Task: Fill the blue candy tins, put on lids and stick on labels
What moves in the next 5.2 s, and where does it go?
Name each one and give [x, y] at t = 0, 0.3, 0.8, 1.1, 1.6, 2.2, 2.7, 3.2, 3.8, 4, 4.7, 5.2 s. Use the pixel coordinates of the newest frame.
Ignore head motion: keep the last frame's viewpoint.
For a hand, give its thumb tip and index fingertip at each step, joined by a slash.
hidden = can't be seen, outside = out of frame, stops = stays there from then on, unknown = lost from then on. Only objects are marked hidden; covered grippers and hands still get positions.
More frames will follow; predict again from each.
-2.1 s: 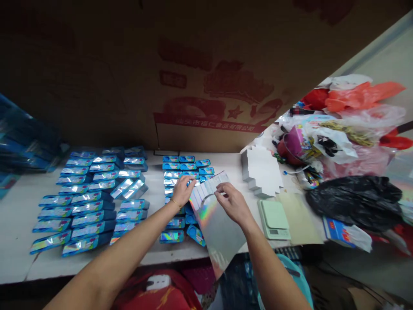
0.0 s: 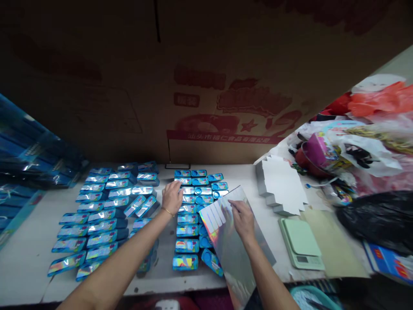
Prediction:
holographic sticker sheet: [236, 245] [238, 245] [235, 244] [236, 246] [235, 253] [233, 256] [228, 249] [235, 238] stops
holographic label strip: hidden hidden hidden hidden hidden hidden [215, 197] [180, 180] [181, 173] [179, 173] [183, 173] [183, 173]
blue candy tin: [185, 263] [185, 263] [185, 263] [185, 263] [185, 263] [185, 263] [185, 263] [185, 263] [185, 263] [185, 263] [183, 255] [176, 256]
left hand: [185, 190]/[186, 183] [185, 187]/[187, 181] [207, 197]/[205, 190] [217, 203]/[215, 208] [220, 204]/[223, 202] [219, 204]/[222, 205] [201, 194]/[205, 189] [174, 184]/[176, 177] [172, 173]/[174, 169] [171, 174]/[174, 170] [198, 203]/[195, 186] [184, 198]/[185, 187]
right hand: [235, 206]/[227, 201] [227, 208]/[220, 203] [241, 205]/[234, 199] [225, 206]/[220, 200] [226, 205]/[222, 200] [230, 213]/[225, 208] [224, 194]/[223, 198] [188, 179]/[187, 182] [186, 172]/[185, 172] [185, 175]/[182, 170] [172, 257]/[188, 232] [155, 251]/[173, 226]

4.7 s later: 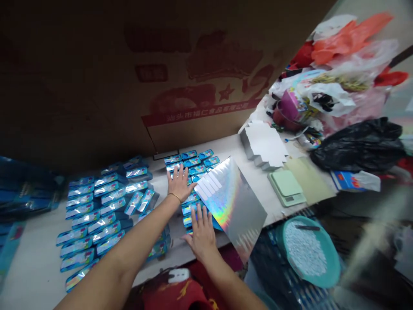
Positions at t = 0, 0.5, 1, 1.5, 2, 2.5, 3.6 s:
blue candy tin: [194, 231] [188, 234] [181, 237] [180, 238] [176, 241] [174, 242] [171, 242]
blue candy tin: [192, 220] [188, 221] [183, 222] [180, 224] [175, 227] stops
blue candy tin: [190, 209] [188, 214] [183, 214] [179, 214] [171, 217] stops
blue candy tin: [190, 199] [185, 204] [180, 205] [174, 206] [168, 207] stops
blue candy tin: [185, 194] [185, 194] [183, 192] [181, 191] [165, 198] stops
left hand: [195, 182]/[188, 168] [181, 182]/[179, 172] [191, 194]/[188, 180] [178, 198]/[175, 184] [181, 245]/[174, 217] [181, 249]/[172, 217] [176, 245]/[170, 217]
right hand: [184, 235]/[193, 211] [167, 236]/[178, 210] [180, 223]/[191, 200] [185, 202]/[192, 188] [178, 191]/[180, 181] [174, 181]/[175, 174] [152, 179]/[157, 165]

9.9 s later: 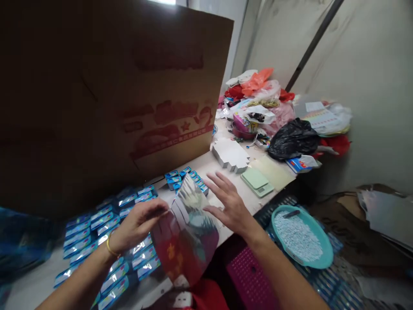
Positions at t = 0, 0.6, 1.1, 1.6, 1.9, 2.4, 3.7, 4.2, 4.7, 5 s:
holographic sticker sheet: [186, 232] [194, 216] [226, 206] [229, 208] [222, 200] [214, 206] [215, 189] stops
holographic label strip: hidden hidden hidden hidden hidden hidden [190, 180] [170, 176] stops
left hand: [165, 215]/[169, 216] [181, 201]/[182, 192] [211, 180]/[211, 186] [210, 180]/[211, 186] [201, 183]/[202, 187] [197, 185]/[199, 188] [185, 178]/[184, 177] [164, 176]/[162, 175] [164, 181]/[164, 177] [166, 177]/[168, 174]
right hand: [208, 208]/[204, 185] [192, 191]/[197, 196] [217, 179]/[209, 178] [218, 183]/[213, 182] [221, 178]/[218, 179] [203, 182]/[198, 181] [194, 172]/[194, 175] [173, 169]/[173, 173] [178, 170]/[174, 170] [181, 172]/[175, 169]

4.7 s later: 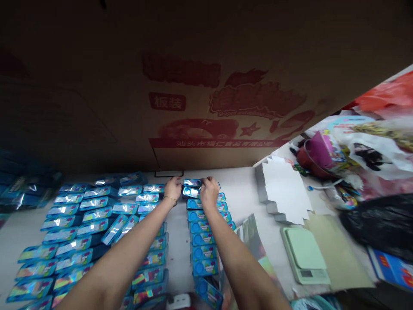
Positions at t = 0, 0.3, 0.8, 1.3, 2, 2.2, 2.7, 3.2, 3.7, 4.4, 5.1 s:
holographic sticker sheet: [248, 258] [248, 258] [262, 299] [260, 295] [259, 296] [271, 287] [262, 286] [262, 286] [262, 286] [264, 302] outside
holographic label strip: hidden hidden hidden hidden hidden [285, 257] [211, 222] [193, 194] [192, 192] [198, 193] [193, 188]
left hand: [181, 185]/[183, 179] [185, 187]/[190, 181] [230, 241]/[227, 243] [229, 238]/[228, 241] [228, 239]/[227, 243] [230, 240]/[229, 240] [202, 219]/[201, 214] [184, 192]/[184, 193] [185, 188]/[184, 188] [196, 195]/[200, 187] [260, 270]/[260, 257]
right hand: [204, 183]/[200, 178] [208, 189]/[201, 180] [245, 242]/[238, 228] [253, 242]/[247, 230] [257, 250]/[250, 244] [293, 267]/[287, 267] [223, 218]/[222, 221] [201, 195]/[199, 197] [198, 194]/[199, 192] [258, 246]/[251, 235] [263, 250]/[261, 248]

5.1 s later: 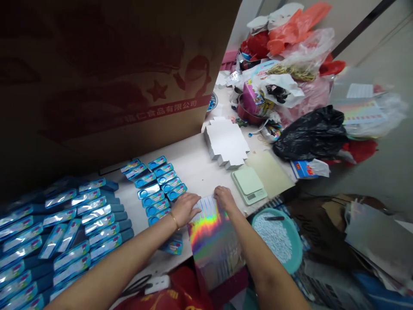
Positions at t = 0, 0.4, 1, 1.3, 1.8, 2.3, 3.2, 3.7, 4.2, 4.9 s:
holographic sticker sheet: [216, 245] [219, 246] [218, 233] [218, 234] [219, 238] [223, 230] [223, 230] [218, 238] [211, 226] [225, 196]
holographic label strip: hidden hidden hidden hidden [209, 217] [143, 208] [153, 200] [153, 200] [153, 200] hidden
left hand: [201, 210]/[203, 201] [208, 206]/[208, 200] [209, 201]/[208, 200] [209, 201]/[207, 200] [200, 211]/[201, 204] [134, 209]/[131, 203] [130, 198]/[132, 194] [216, 221]/[216, 207] [202, 186]/[202, 191] [192, 172]/[191, 168]
right hand: [215, 196]/[214, 196] [215, 201]/[214, 198] [219, 203]/[217, 197] [220, 205]/[217, 204] [217, 220]/[216, 220] [151, 203]/[151, 204] [173, 200]/[164, 189] [228, 208]/[227, 209] [219, 183]/[212, 177] [219, 181]/[216, 180]

